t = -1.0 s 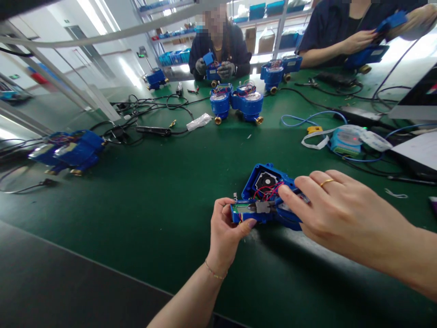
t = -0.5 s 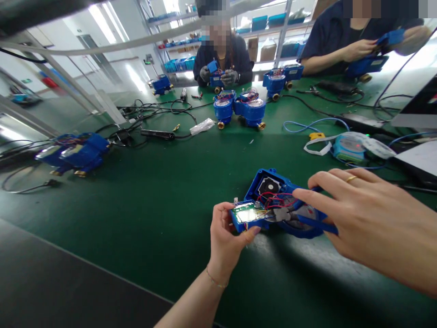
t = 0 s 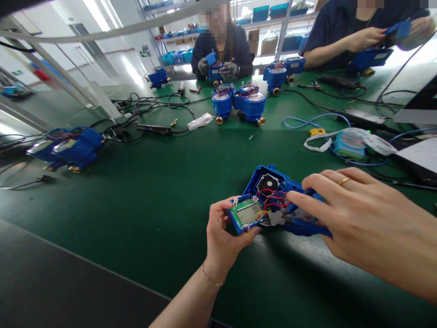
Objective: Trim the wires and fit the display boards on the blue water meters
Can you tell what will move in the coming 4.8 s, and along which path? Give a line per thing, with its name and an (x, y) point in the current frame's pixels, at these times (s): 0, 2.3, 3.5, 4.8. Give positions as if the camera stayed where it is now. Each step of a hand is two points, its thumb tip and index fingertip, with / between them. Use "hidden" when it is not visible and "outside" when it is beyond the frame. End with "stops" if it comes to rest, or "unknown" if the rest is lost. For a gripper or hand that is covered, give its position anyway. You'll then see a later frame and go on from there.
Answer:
blue-handled cutting pliers: (295, 221) outside outside outside
LCD display board in blue tray: (247, 214) (241, 212) (235, 213) (249, 212)
left hand: (258, 229)/(233, 207) (247, 214)/(227, 200) (244, 207)/(224, 195) (251, 213)/(230, 197)
right hand: (325, 212)/(293, 204) outside outside unknown

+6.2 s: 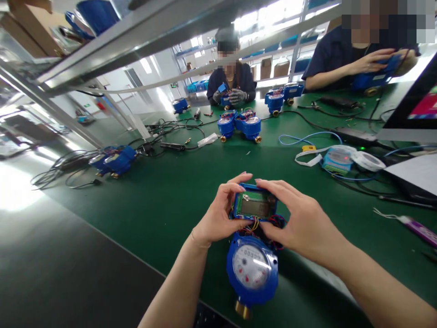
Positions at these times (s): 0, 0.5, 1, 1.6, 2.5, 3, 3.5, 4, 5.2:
LCD display board in blue tray: (255, 204) (255, 207) (255, 206) (253, 207) (251, 213) (252, 213) (254, 213) (257, 211) (261, 214)
left hand: (255, 223)/(242, 194) (246, 221)/(249, 231) (248, 221)/(248, 229) (247, 223)/(248, 230) (241, 225)/(243, 233) (244, 227)/(245, 237) (246, 224)/(246, 233) (252, 227)/(250, 235) (251, 232)/(250, 189)
right hand: (268, 217)/(253, 184) (261, 218)/(255, 191) (264, 215)/(256, 192) (263, 217)/(257, 192) (251, 223)/(257, 206) (253, 227)/(249, 203) (248, 227)/(250, 195) (252, 218)/(251, 194) (257, 224)/(250, 195)

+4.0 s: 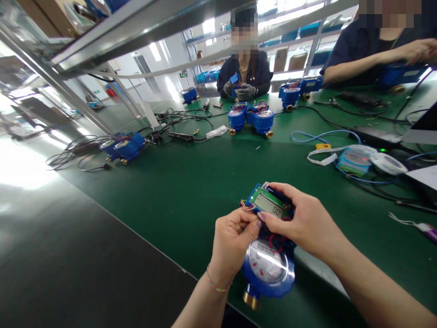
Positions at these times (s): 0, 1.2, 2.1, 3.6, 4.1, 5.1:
LCD display board in blue tray: (269, 204) (274, 207) (276, 213) (285, 205) stops
left hand: (264, 219)/(260, 227) (264, 224)/(263, 181) (265, 231)/(268, 191) (256, 207)/(250, 198) (263, 212)/(262, 223) (256, 211)/(260, 218)
right hand: (263, 211)/(263, 187) (269, 217)/(262, 188) (273, 223)/(264, 191) (279, 213)/(270, 189) (279, 213)/(273, 185) (279, 214)/(273, 187)

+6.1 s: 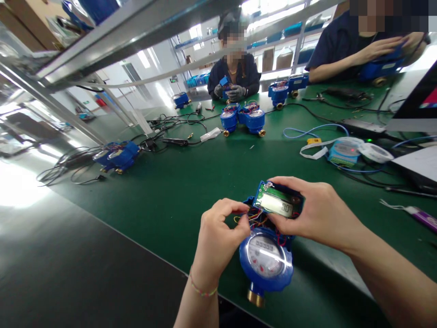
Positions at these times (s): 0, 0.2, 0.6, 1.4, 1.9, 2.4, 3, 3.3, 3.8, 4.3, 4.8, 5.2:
LCD display board in blue tray: (278, 201) (276, 202) (276, 202) (275, 198) (273, 199) (276, 197) (277, 194) (276, 196) (274, 200) (265, 197) (259, 199) (260, 200)
left hand: (244, 215)/(251, 213) (253, 214)/(256, 217) (257, 213)/(259, 220) (255, 212)/(260, 221) (252, 211)/(258, 220) (254, 219)/(260, 188) (275, 220)/(268, 185) (274, 224)/(267, 185) (272, 221)/(264, 187) (267, 217)/(256, 181) (264, 218)/(247, 190) (264, 219)/(243, 192)
right hand: (273, 211)/(265, 185) (273, 211)/(265, 186) (273, 210)/(265, 184) (275, 211)/(263, 185) (272, 211)/(261, 186) (275, 211)/(263, 186) (275, 208)/(264, 185) (275, 209)/(264, 186) (274, 210)/(260, 190) (297, 185)/(292, 166) (275, 237)/(274, 215) (280, 196)/(279, 198)

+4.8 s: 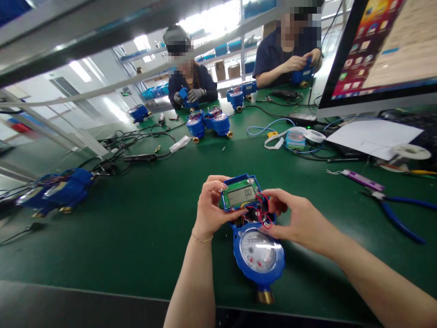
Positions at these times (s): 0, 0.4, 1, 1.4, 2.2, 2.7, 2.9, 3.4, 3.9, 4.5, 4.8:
LCD display board in blue tray: (240, 193) (241, 194) (244, 197) (246, 199) (244, 200) (245, 200) (249, 204) stops
left hand: (249, 211)/(227, 188) (249, 212)/(224, 191) (252, 212)/(229, 194) (253, 216)/(230, 193) (252, 217)/(239, 184) stops
right hand: (262, 225)/(257, 205) (258, 186)/(257, 188) (271, 209)/(270, 188) (286, 200)/(284, 193) (274, 199)/(270, 198) (282, 205)/(271, 192) (282, 200)/(273, 197) (267, 200)/(284, 210) (270, 201)/(281, 210) stops

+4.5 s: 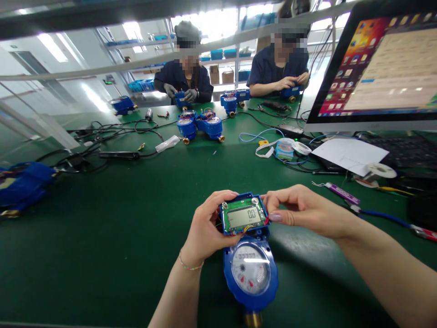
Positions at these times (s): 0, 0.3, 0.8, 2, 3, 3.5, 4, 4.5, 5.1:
LCD display board in blue tray: (244, 215) (242, 214) (243, 216) (243, 216) (246, 227) (238, 219) (224, 208) (218, 210) (219, 209)
left hand: (245, 230)/(238, 198) (244, 231)/(236, 197) (248, 233)/(238, 198) (247, 233)/(236, 197) (253, 244)/(233, 198) (234, 223)/(230, 202) (234, 220)/(209, 197) (233, 221)/(205, 199) (234, 223)/(206, 200)
right hand: (268, 218)/(276, 223) (266, 219)/(274, 223) (268, 221)/(271, 222) (268, 216)/(271, 227) (247, 218)/(231, 216) (221, 214)/(227, 215) unknown

